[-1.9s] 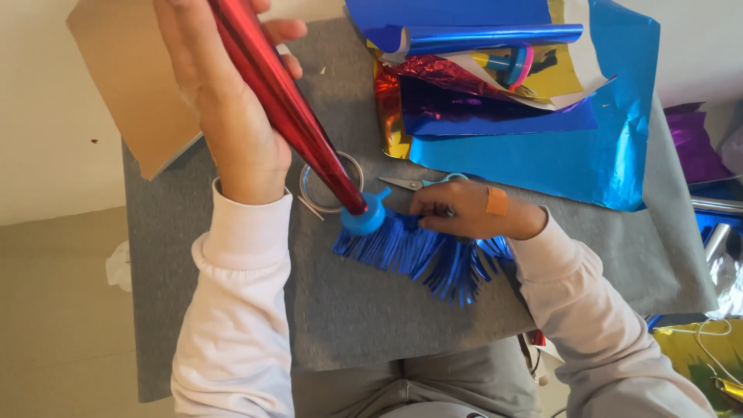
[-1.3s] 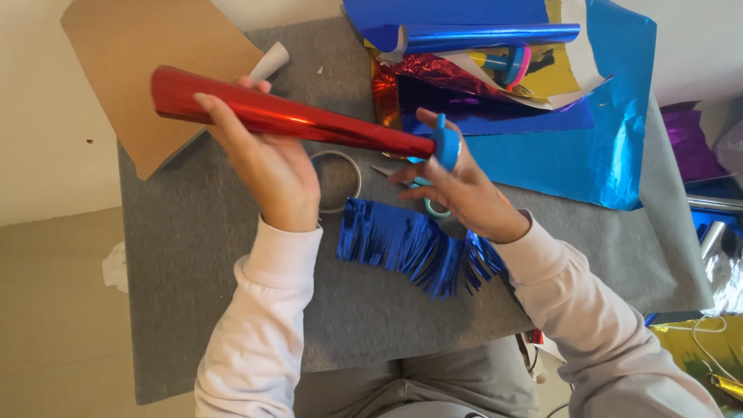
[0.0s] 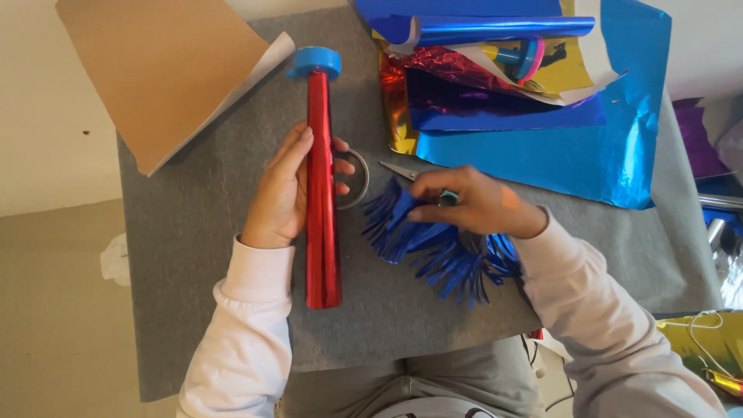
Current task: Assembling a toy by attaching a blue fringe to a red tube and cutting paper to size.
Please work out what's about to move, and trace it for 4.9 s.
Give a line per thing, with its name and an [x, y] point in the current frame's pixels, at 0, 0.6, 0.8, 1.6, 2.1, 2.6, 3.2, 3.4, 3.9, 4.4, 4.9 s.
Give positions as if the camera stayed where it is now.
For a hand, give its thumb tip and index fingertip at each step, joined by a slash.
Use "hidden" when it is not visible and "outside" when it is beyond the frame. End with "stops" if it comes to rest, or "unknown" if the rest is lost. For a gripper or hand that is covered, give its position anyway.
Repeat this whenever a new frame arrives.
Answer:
red foil tube with blue mouthpiece: [320, 186] [368, 233] [371, 239] [368, 242] [375, 247] [381, 254] [379, 254] stops
blue foil fringe strip: [441, 246] [440, 228] [442, 232] [440, 237] [444, 245] [451, 275] [451, 246] stops
left hand: [310, 133]/[326, 125] [365, 161]/[407, 171] [388, 177]/[410, 178] [411, 184]/[405, 182] [417, 193]/[404, 187] [416, 213]/[408, 196] [425, 206]/[408, 200] [424, 208]/[407, 201] [410, 189]/[401, 185] [411, 190]/[403, 184] [415, 197]/[403, 191]
right hand: [410, 215]/[411, 206] [418, 174]/[428, 193] [416, 178]/[429, 199] [415, 190]/[435, 212] [415, 206]/[421, 185] [387, 226]/[385, 221] [428, 187]/[428, 179] [425, 196]/[420, 191] [423, 186]/[437, 153] [420, 188]/[439, 151] [429, 187]/[416, 178]

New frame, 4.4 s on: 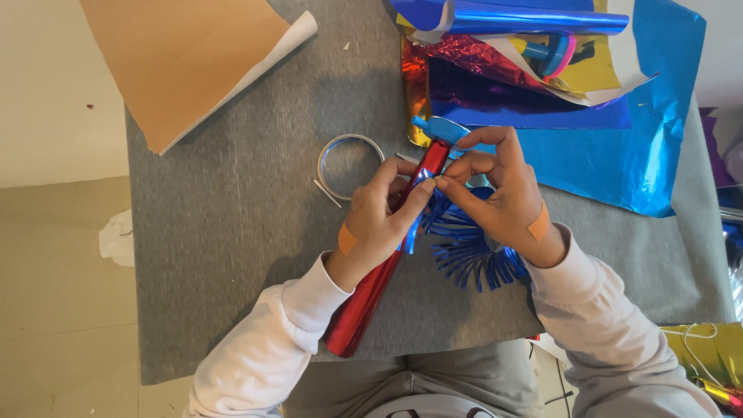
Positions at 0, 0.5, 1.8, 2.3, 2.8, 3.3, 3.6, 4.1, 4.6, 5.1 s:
left hand: [433, 184]/[422, 177] [435, 192]/[420, 184] [438, 203]/[424, 190] [440, 207]/[424, 195] [441, 212]/[424, 199] [439, 204]/[422, 195] [433, 195]/[418, 184] [437, 190]/[418, 181] [422, 186]/[419, 183] [428, 184]/[415, 181]
right hand: [441, 182]/[465, 145] [453, 182]/[439, 171] [438, 184]/[431, 181] [433, 183]/[429, 179] [429, 184]/[428, 174] [456, 171]/[446, 166] [443, 189]/[440, 181] [443, 183]/[441, 171] stops

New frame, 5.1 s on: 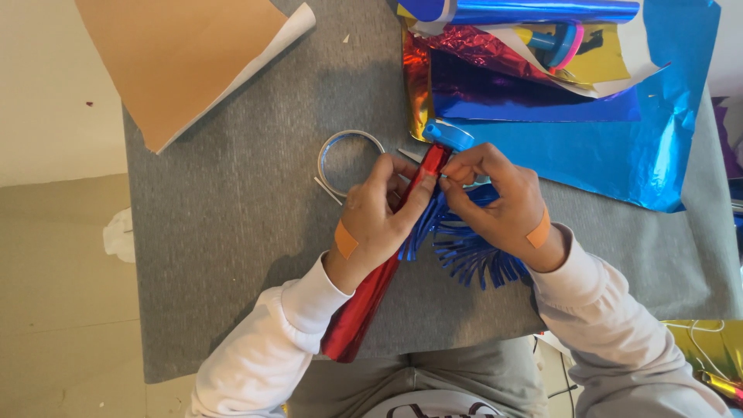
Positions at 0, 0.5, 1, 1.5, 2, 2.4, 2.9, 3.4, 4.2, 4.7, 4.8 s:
blue foil fringe strip: [467, 245] [466, 246] [465, 246] [463, 245] [456, 242] [453, 233] [455, 235] [452, 234] stops
left hand: [430, 182]/[416, 179] [411, 168]/[413, 177] [403, 166]/[414, 174] [399, 163]/[414, 171] [399, 162]/[414, 176] [393, 155]/[411, 174] [406, 162]/[415, 174] [402, 156]/[416, 168] [417, 164]/[426, 168] [416, 162]/[427, 166] [411, 162]/[424, 172]
right hand: [447, 180]/[445, 170] [445, 180]/[444, 170] [446, 179]/[435, 172] [442, 173]/[423, 171] [433, 183]/[427, 167] [433, 182]/[439, 161] [437, 174]/[441, 169] [433, 177]/[440, 164] [435, 177]/[439, 174] stops

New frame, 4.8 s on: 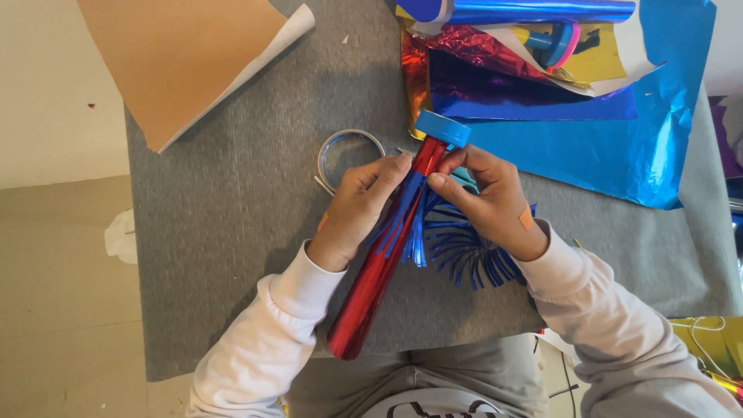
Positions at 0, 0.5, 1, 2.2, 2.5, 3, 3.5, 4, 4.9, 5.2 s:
red foil tube with blue mouthpiece: [389, 239] [381, 237] [382, 238] [373, 244] [374, 245] [371, 246] [369, 248] [371, 247] [378, 251] [390, 254]
blue foil fringe strip: [448, 236] [446, 231] [440, 228] [430, 225] [430, 226] [424, 226] [400, 229] [397, 226] [402, 229] [408, 229]
left hand: [410, 160]/[423, 170] [412, 160]/[421, 160] [400, 161]/[413, 170] [407, 165]/[422, 164] [406, 161]/[420, 160] [409, 161]/[422, 155] [424, 175]/[431, 167] [406, 166]/[417, 157] [414, 171]/[426, 160] [413, 167]/[425, 153]
right hand: [431, 179]/[440, 178] [430, 179]/[436, 180] [430, 176]/[436, 178] [421, 182]/[422, 184] [422, 186]/[427, 187] [420, 187]/[422, 189] [418, 194]/[426, 194] [420, 190]/[423, 193] [420, 190]/[425, 194] [422, 193]/[428, 196]

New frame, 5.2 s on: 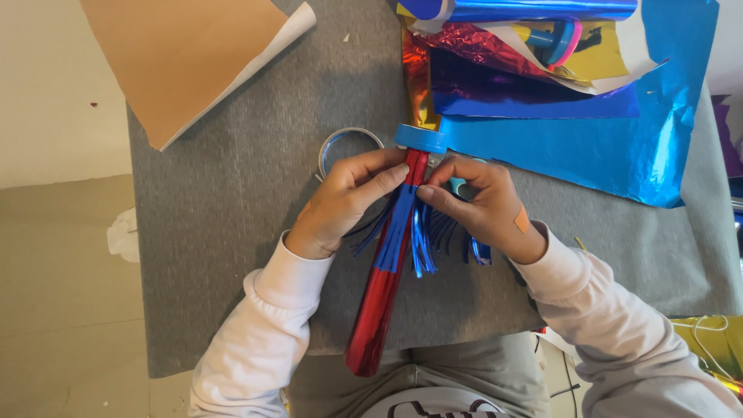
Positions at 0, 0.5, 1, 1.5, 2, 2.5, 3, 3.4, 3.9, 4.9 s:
red foil tube with blue mouthpiece: [390, 252] [386, 251] [388, 251] [385, 254] [388, 255] [388, 255] [396, 257] [395, 256] [407, 254] [397, 259]
left hand: [413, 165]/[425, 151] [418, 167]/[427, 150] [414, 167]/[427, 152] [426, 181]/[422, 162] [419, 173]/[426, 157] [425, 177]/[427, 162] [418, 175]/[424, 161] [423, 181]/[425, 162] [416, 177]/[415, 154] [419, 172]/[421, 162]

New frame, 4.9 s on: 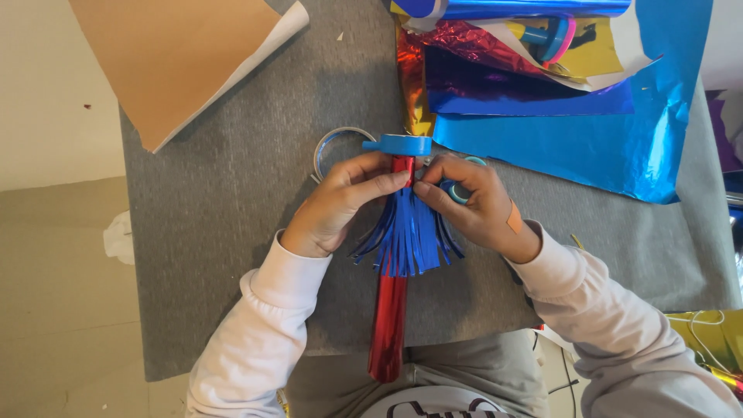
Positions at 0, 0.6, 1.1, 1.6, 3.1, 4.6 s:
left hand: [414, 172]/[417, 161] [407, 158]/[418, 151] [413, 175]/[418, 157] [421, 177]/[425, 154] [412, 171]/[415, 151] [412, 178]/[413, 157]

